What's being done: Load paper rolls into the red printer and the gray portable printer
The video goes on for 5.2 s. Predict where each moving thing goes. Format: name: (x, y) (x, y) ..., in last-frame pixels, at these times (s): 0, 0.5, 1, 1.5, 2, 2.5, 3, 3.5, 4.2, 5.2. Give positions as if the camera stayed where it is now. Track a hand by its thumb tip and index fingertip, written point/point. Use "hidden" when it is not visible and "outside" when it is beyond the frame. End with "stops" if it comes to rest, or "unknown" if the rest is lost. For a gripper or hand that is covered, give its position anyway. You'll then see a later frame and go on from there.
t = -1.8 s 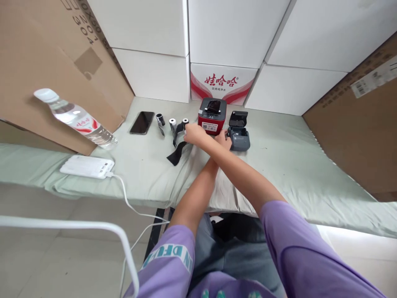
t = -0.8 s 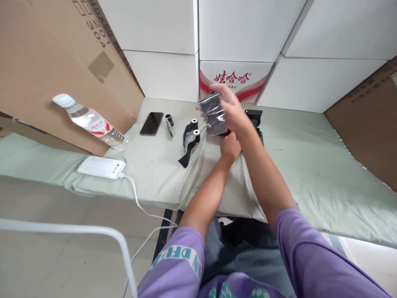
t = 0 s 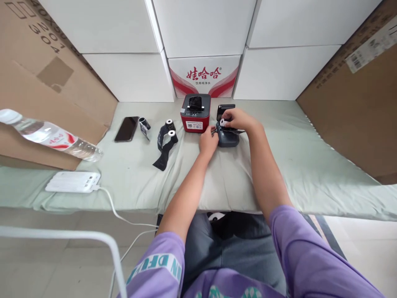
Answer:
red printer: (195, 113) (195, 113) (195, 113) (195, 113) (195, 113) (195, 113) (195, 113) (197, 112) (210, 139) (209, 136)
gray portable printer: (228, 132) (228, 132) (228, 132) (229, 133) (229, 133) (229, 134) (234, 122) (237, 120) stops
left hand: (214, 134)/(217, 127) (214, 134)/(217, 127) (214, 134)/(217, 127) (219, 134)/(220, 123) (216, 133)/(223, 126) (217, 135)/(219, 134) (207, 131)/(208, 122) (183, 115)/(183, 113) (192, 141)/(190, 140) (191, 142)/(192, 134)
right hand: (225, 126)/(220, 121) (224, 126)/(219, 121) (231, 112)/(228, 111) (233, 113)/(230, 112) (227, 126)/(223, 120) (238, 122)/(236, 123) (223, 133)/(245, 115) (195, 128)/(207, 108) (209, 159)/(222, 132) (208, 158)/(221, 133)

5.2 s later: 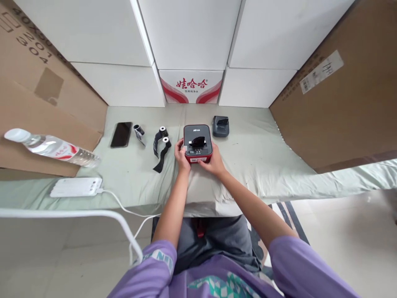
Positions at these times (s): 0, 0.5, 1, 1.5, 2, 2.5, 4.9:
black paper roll: hidden hidden hidden hidden (197, 141) (197, 141) (137, 120)
right hand: (198, 161)/(207, 140) (197, 161)/(208, 141) (197, 160)/(208, 141) (197, 160)/(207, 141) (197, 160)/(207, 141) (196, 160)/(207, 141) (132, 117)/(136, 117)

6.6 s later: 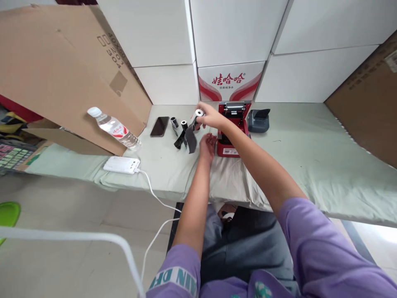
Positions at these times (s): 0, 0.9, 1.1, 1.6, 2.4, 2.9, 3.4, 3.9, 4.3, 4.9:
paper roll with black tail: (198, 116) (234, 121) (234, 126) (234, 127) (236, 123) (237, 131) (236, 134) hidden hidden hidden
left hand: (209, 135)/(209, 135) (211, 134)/(210, 136) (211, 134)/(211, 136) (211, 134)/(211, 136) (212, 136)/(212, 136) (235, 144)/(236, 139) (237, 148)/(238, 149) (238, 153)/(237, 149) (223, 126)/(220, 123) (223, 127)/(224, 122)
right hand: (198, 120)/(193, 113) (232, 127)/(227, 127) (233, 128)/(226, 129) (234, 127)/(227, 127) (236, 132)/(238, 130) (249, 134)/(246, 134) (242, 100)/(242, 107) (239, 127)/(233, 114) (239, 126)/(234, 121) (242, 127)/(238, 120)

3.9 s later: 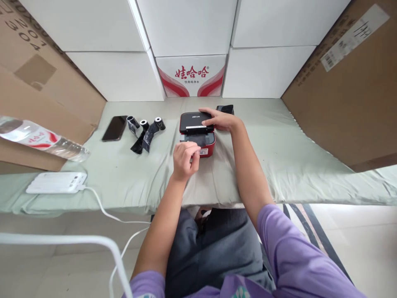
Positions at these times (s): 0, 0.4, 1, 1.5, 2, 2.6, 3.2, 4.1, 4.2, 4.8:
red printer: (197, 134) (198, 135) (198, 135) (197, 135) (188, 116) (189, 119) stops
gray portable printer: (226, 112) (226, 112) (226, 112) (226, 112) (226, 112) (223, 116) (222, 135) stops
left hand: (200, 154)/(200, 150) (186, 124)/(184, 121) (187, 126)/(188, 120) (182, 123)/(179, 134) unknown
right hand: (203, 125)/(197, 111) (203, 124)/(199, 118) (206, 125)/(203, 117) (209, 129)/(208, 125) (193, 131)/(200, 109) (215, 123)/(235, 110) (217, 145)/(231, 126) (230, 140)/(231, 131) stops

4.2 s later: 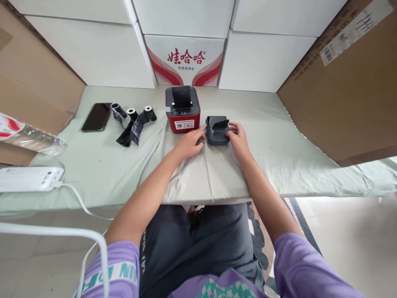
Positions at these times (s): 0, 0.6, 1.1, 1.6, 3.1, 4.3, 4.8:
paper roll with gray-black tail: hidden hidden hidden hidden (217, 123) (149, 126) (149, 126)
right hand: (226, 133)/(228, 124) (226, 132)/(224, 124) (226, 131)/(224, 125) (227, 127)/(227, 125) (220, 126)/(217, 123) (144, 126)/(148, 121) (135, 115)/(130, 111)

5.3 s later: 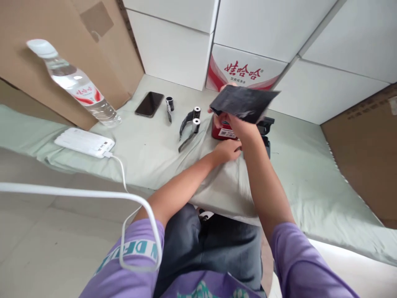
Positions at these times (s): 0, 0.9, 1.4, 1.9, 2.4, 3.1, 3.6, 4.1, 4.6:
gray portable printer: (265, 137) (265, 137) (265, 137) (265, 137) (265, 137) (258, 144) (258, 147) stops
black paper roll: (233, 99) (283, 136) (274, 136) (268, 142) (265, 142) (262, 149) hidden hidden hidden
left hand: (239, 151)/(243, 150) (237, 153)/(243, 153) (238, 153)/(243, 154) (237, 153)/(243, 154) (237, 154)/(243, 154) (242, 160)/(259, 155) (242, 157)/(256, 150) (243, 160)/(259, 155) (243, 158)/(258, 150)
right hand: (218, 94)/(217, 98) (276, 137)/(273, 133) (266, 136)/(265, 135) (269, 140)/(270, 137) (270, 140)/(271, 141) (279, 132)/(276, 125) (269, 134)/(263, 132) (266, 137)/(262, 132) (273, 134)/(262, 129)

